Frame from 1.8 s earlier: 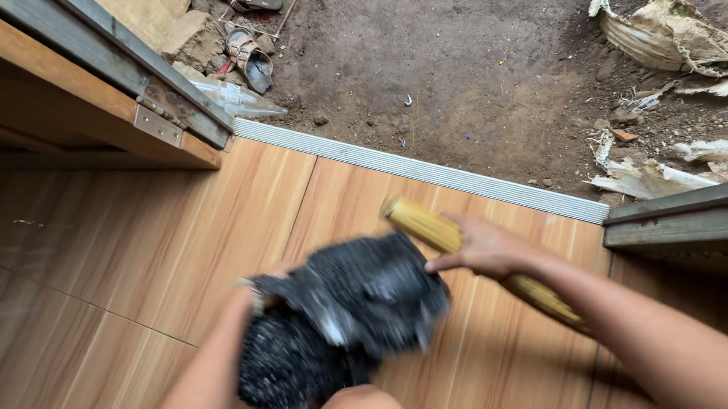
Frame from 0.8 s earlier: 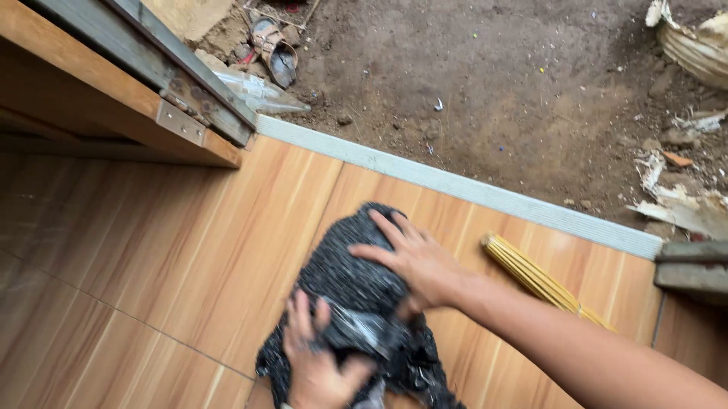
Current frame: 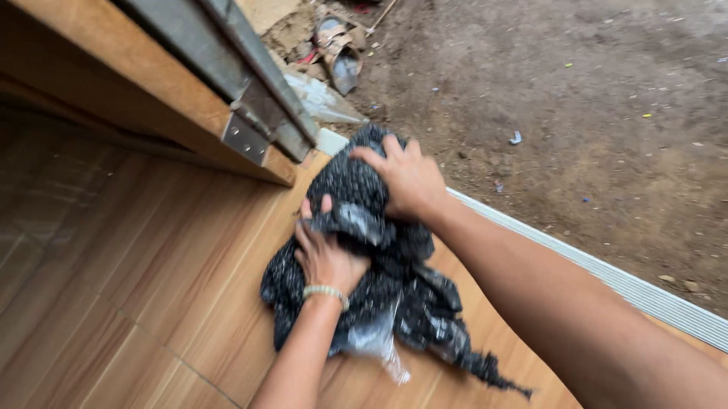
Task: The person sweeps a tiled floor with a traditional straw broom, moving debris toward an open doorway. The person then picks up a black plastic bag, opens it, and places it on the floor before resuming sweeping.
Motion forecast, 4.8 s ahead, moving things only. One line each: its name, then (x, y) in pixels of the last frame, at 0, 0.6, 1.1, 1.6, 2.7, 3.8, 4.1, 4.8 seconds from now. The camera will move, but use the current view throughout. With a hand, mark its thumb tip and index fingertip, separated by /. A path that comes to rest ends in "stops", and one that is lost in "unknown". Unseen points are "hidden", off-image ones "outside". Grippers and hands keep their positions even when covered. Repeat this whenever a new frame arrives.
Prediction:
black plastic bubble-wrap bag: (362, 256) (390, 265) (662, 351) (471, 325) (579, 322) (386, 239) (346, 214) (449, 246)
left hand: (366, 255)/(323, 198) (394, 273)/(396, 203) (669, 395)/outside (455, 332)/(495, 283) (546, 333)/(628, 296) (360, 241)/(401, 177) (331, 209)/(345, 141) (441, 248)/(463, 204)
right hand: (392, 208)/(353, 157) (452, 238)/(436, 177) outside (535, 327)/(542, 264) (657, 352)/(705, 300) (445, 248)/(468, 185) (396, 209)/(415, 147) (509, 246)/(530, 193)

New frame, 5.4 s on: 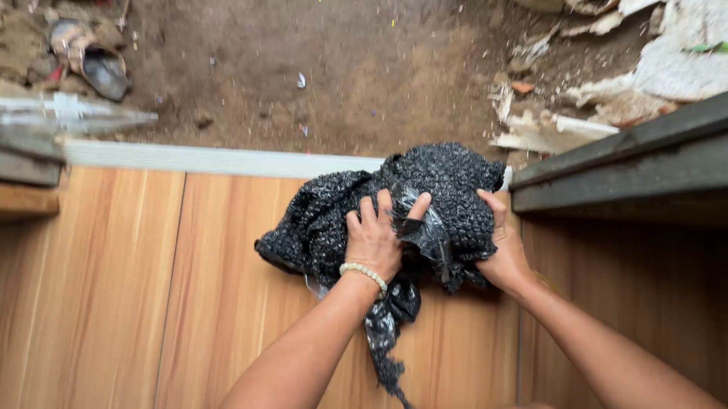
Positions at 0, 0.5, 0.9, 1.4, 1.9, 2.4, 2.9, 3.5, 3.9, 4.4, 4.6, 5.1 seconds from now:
black plastic bubble-wrap bag: (398, 225) (342, 380) (206, 366) outside (128, 380) (94, 317) (244, 299) (324, 371) outside outside outside outside
left hand: (395, 225)/(428, 194) (342, 396)/(356, 380) (207, 368)/(174, 332) outside (159, 370)/(93, 353) (133, 320)/(46, 295) (243, 303)/(242, 272) (318, 389)/(312, 362) outside outside outside outside
right hand: (460, 241)/(485, 189) (412, 362)/(408, 317) (250, 330)/(223, 288) outside (169, 318)/(106, 301) (127, 264)/(85, 238) (306, 269)/(296, 231) (394, 348)/(359, 292) outside outside outside outside

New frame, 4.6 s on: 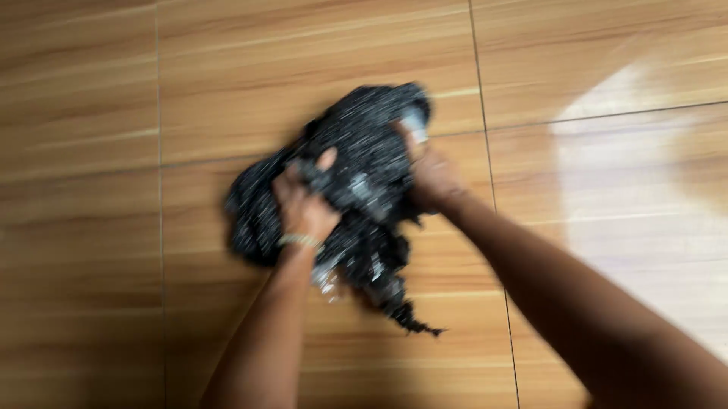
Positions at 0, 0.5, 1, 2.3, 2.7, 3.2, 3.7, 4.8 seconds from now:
black plastic bubble-wrap bag: (341, 187) (422, 320) (660, 326) outside outside outside outside outside
left hand: (332, 199)/(335, 154) (425, 341)/(409, 296) (686, 364)/outside outside outside outside outside outside
right hand: (396, 195)/(399, 121) (512, 331)/(477, 259) outside outside outside outside outside outside

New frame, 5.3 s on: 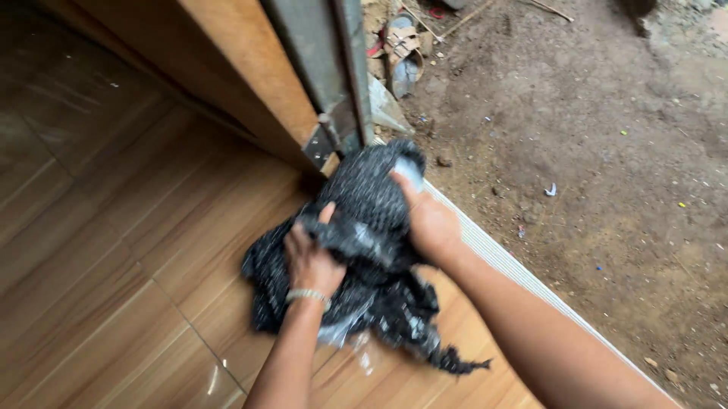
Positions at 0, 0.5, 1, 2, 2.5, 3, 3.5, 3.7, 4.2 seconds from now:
black plastic bubble-wrap bag: (347, 250) (271, 342) (151, 344) (486, 368) outside outside (243, 356) (199, 353) (192, 284)
left hand: (339, 258)/(331, 204) (278, 379)/(230, 333) (146, 353)/(89, 304) (445, 389)/(439, 312) outside outside outside/(227, 397) (221, 393)/(204, 384) (216, 334)/(220, 319)
right hand: (423, 216)/(400, 167) (299, 287)/(263, 268) (202, 269)/(153, 239) (581, 340)/(572, 335) outside/(448, 353) outside (295, 351)/(290, 317) (245, 327)/(229, 293) (246, 266)/(245, 236)

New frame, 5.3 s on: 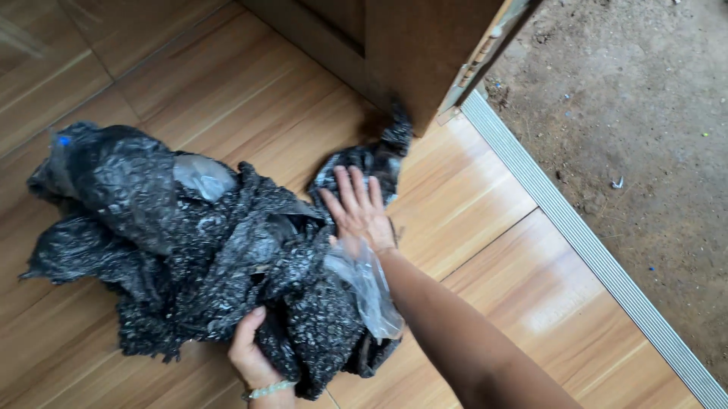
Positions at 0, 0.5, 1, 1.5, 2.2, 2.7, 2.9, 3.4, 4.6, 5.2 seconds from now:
black plastic bubble-wrap bag: (227, 250) (434, 249) (600, 325) (668, 384) hidden hidden hidden hidden hidden hidden
left hand: (258, 311)/(266, 294) (424, 303)/(400, 275) (588, 375)/(556, 334) outside/(616, 370) unknown
right hand: (330, 241)/(326, 187) (508, 232)/(517, 196) (632, 336)/(656, 309) outside outside outside outside unknown

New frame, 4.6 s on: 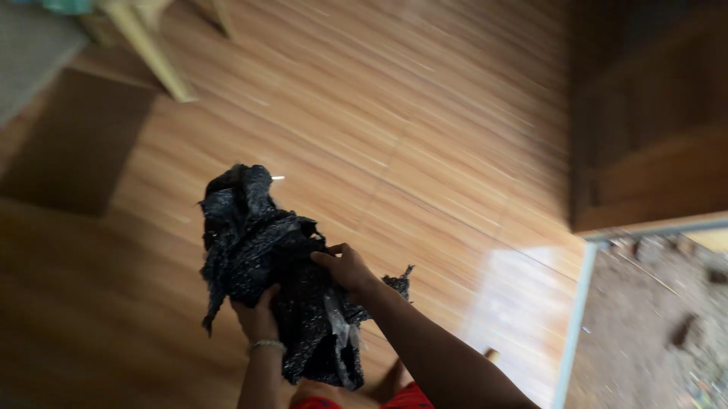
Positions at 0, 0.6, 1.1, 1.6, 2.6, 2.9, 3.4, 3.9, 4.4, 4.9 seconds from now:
black plastic bubble-wrap bag: (284, 273) (151, 266) (31, 349) outside outside outside outside hidden hidden hidden
left hand: (277, 286)/(237, 283) (149, 277)/(108, 293) (75, 346)/(22, 396) (58, 370)/outside (65, 374)/(35, 394) (63, 360)/(8, 377) (142, 313)/(117, 294) (266, 293)/(273, 270) (318, 298)/(329, 280) (403, 292)/(412, 280)
right hand: (312, 253)/(327, 252) (237, 254)/(252, 250) (116, 301)/(145, 296) (28, 360)/(48, 341) (11, 391)/(44, 364) (47, 364)/(86, 338) (157, 286)/(183, 273) (283, 292)/(301, 298) (332, 304)/(348, 311) (423, 313)/(429, 327)

